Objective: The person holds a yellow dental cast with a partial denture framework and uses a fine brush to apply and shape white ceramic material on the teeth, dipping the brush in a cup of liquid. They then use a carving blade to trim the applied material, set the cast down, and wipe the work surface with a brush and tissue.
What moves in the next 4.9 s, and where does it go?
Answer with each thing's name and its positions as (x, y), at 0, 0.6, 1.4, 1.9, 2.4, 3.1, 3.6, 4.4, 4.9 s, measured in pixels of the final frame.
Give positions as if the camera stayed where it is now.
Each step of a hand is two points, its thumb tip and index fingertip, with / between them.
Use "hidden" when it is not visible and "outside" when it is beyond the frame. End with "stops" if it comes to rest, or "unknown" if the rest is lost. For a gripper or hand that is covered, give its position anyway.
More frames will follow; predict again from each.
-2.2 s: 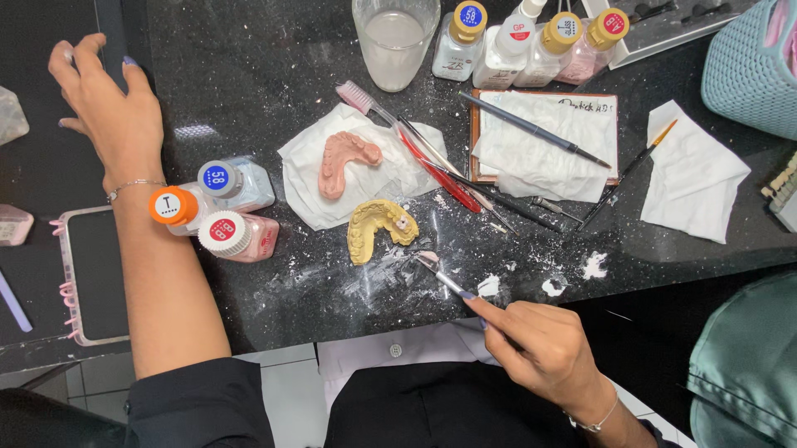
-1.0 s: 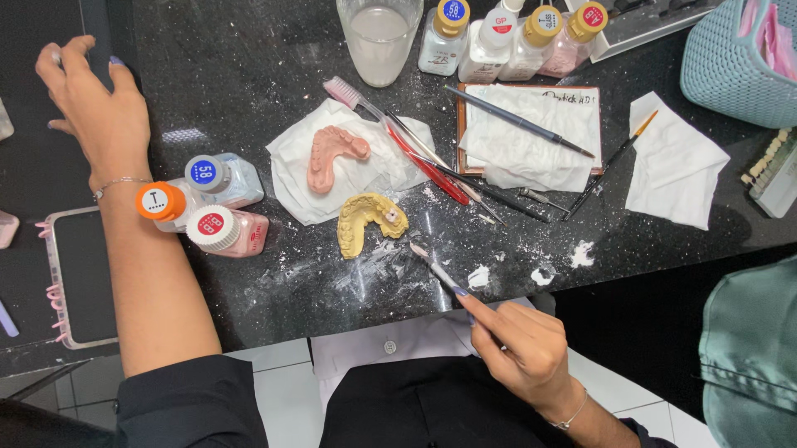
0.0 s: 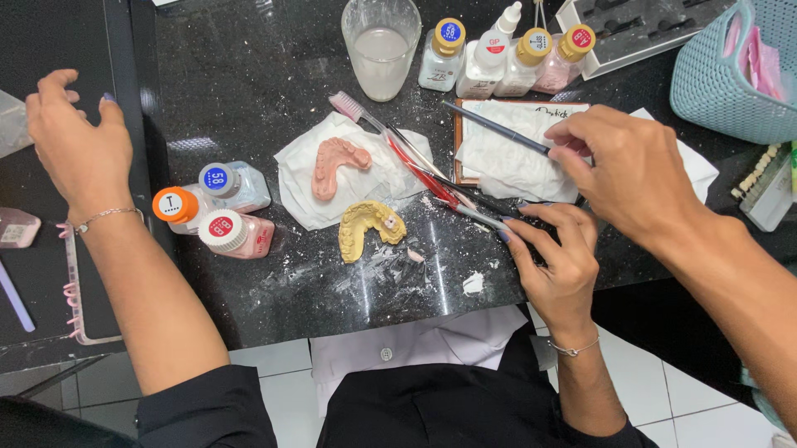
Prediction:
silver carving blade: (483, 221) (495, 235) stops
phone in pink case: (95, 289) (105, 270) hidden hidden hidden (113, 371) (84, 335) (101, 286) (98, 278)
left hand: (104, 105)/(63, 73) (146, 304)/(80, 292) (153, 331)/(75, 330) unknown
right hand: (509, 234)/(511, 220) (519, 237)/(519, 226) (531, 246)/(533, 236) (535, 249)/(539, 241) (538, 243)/(542, 234) (536, 244)/(539, 236) (536, 248)/(539, 238) (531, 251)/(533, 233) (568, 247)/(577, 233)

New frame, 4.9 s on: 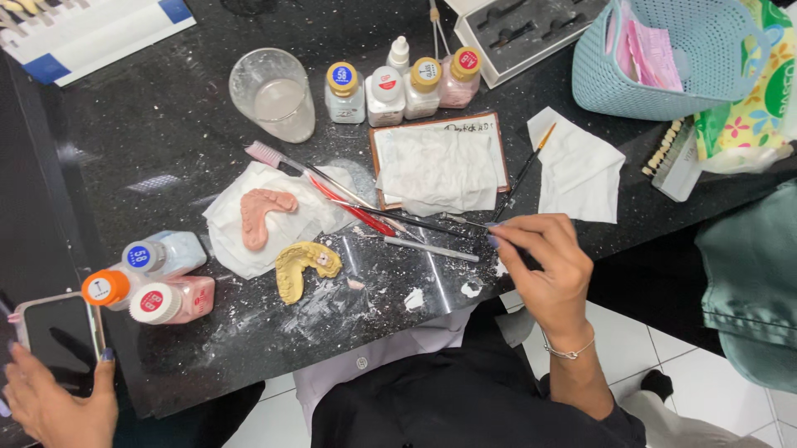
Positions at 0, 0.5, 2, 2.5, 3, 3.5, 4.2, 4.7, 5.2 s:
black brush with orange tip: (524, 172) (524, 172) (524, 172) (524, 172) (524, 172) (524, 172) (524, 172) (566, 190) (298, 15)
left hand: (111, 363)/(15, 353) (87, 385)/(35, 383) (110, 358)/(78, 371) (81, 397)/(126, 377) (51, 338)/(73, 325) (281, 103)/(269, 97) (272, 125)/(263, 118) (59, 374)/(98, 336) (75, 386)/(129, 352)
right hand: (496, 241)/(499, 227) (556, 191)/(550, 171) (511, 200)/(506, 186) (510, 201)/(504, 188) (505, 198)/(497, 186) (498, 205)/(491, 191) (543, 202)/(529, 180) (552, 179)/(560, 165) (311, 35)/(310, 26)

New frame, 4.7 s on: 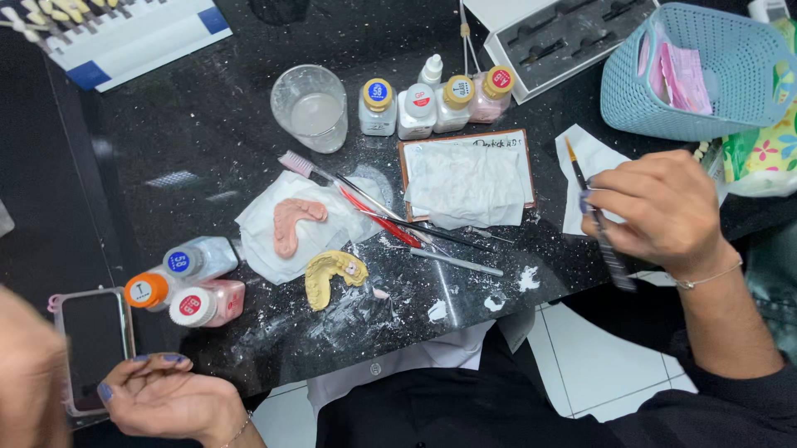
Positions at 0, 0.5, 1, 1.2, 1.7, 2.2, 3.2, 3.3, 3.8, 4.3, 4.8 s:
black brush with orange tip: (595, 214) (335, 37) (335, 41) (341, 48) (431, 149) (398, 237) (404, 224) stops
thin black fine-tipped brush: (435, 233) (435, 233) (435, 233) (435, 233) (435, 233) (435, 233) (435, 233) (435, 233) (441, 212) (364, 126) (365, 91)
left hand: (94, 372)/(129, 335) (105, 383)/(155, 350) (108, 376)/(158, 349) (108, 377)/(153, 349) (105, 395)/(150, 354) (105, 393)/(149, 355) (104, 391)/(148, 356) (100, 390)/(148, 356) (105, 390)/(153, 357) (107, 382)/(155, 354) (113, 370)/(159, 348)
right hand: (580, 201)/(589, 189) (352, 54)/(352, 46) (364, 32)/(366, 20) (367, 53)/(363, 47) (444, 150)/(429, 143) (437, 245)/(404, 242) (439, 235)/(442, 221) (438, 235)/(441, 223) (458, 227)/(461, 210) (418, 141)/(410, 122) (389, 92)/(386, 76)

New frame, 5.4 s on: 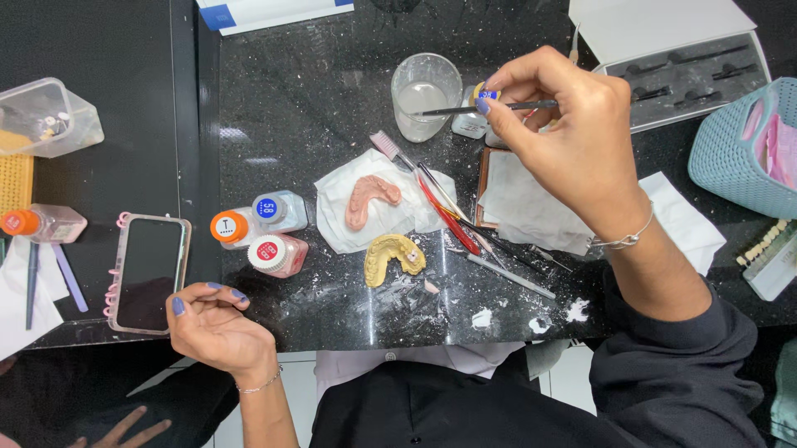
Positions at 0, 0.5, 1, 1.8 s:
thin black fine-tipped brush: (488, 107) (497, 85) (493, 101) (589, 264)
left hand: (174, 305)/(210, 291) (172, 304)/(209, 291) (169, 306)/(210, 296) (419, 279)/(373, 228)
right hand: (491, 99)/(499, 88) (501, 85)/(498, 83) (508, 101)/(494, 95) (606, 283)/(592, 260)

